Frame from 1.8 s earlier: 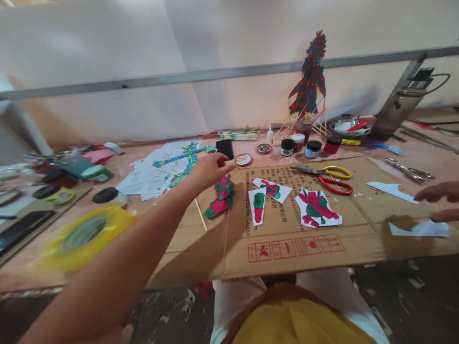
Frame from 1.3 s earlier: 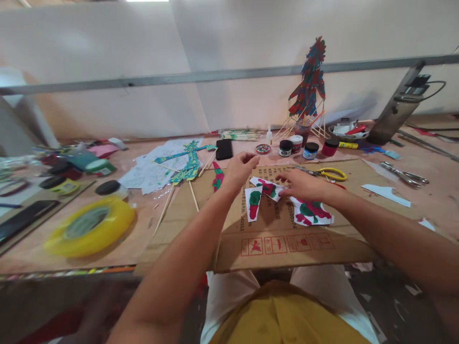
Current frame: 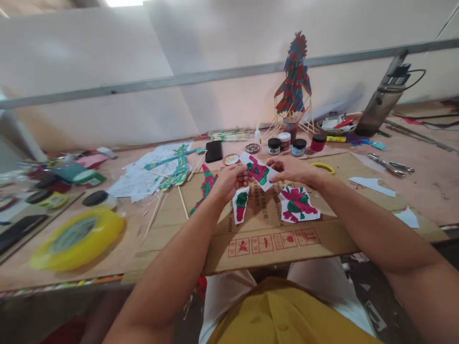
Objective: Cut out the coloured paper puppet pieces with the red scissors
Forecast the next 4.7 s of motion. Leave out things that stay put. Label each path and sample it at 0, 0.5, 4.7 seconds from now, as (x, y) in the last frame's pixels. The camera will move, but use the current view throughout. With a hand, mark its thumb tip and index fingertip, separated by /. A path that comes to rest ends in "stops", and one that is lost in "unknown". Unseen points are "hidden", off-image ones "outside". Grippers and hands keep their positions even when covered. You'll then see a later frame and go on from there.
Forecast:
medium red and green paper puppet piece: (258, 171) (247, 166) (272, 146)
left hand: (251, 168)/(246, 172) (238, 166)/(236, 167) (275, 149)/(268, 150)

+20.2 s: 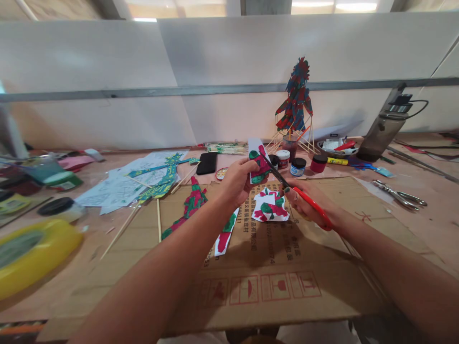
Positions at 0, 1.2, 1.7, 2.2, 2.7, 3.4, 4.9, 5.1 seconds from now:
medium red and green paper puppet piece: (259, 162) (259, 162) (259, 165) (259, 166) (259, 166) (259, 166) (269, 175) (269, 176)

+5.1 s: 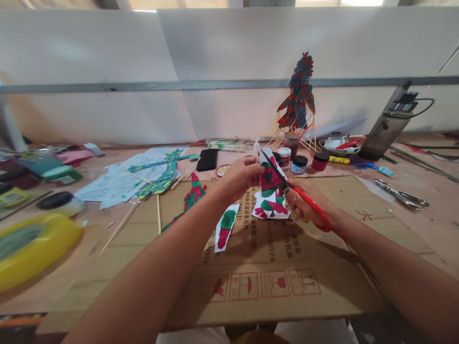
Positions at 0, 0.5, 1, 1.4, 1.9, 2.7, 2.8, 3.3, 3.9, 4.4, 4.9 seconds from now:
medium red and green paper puppet piece: (270, 173) (271, 173) (270, 173) (260, 174) (262, 174) (253, 177) (259, 173) (269, 177) stops
left hand: (269, 172)/(262, 171) (269, 172)/(263, 172) (269, 172)/(261, 171) (267, 166)/(259, 167) (272, 165)/(264, 165) (263, 175)/(256, 172) (266, 170)/(260, 169) (275, 172)/(272, 170) stops

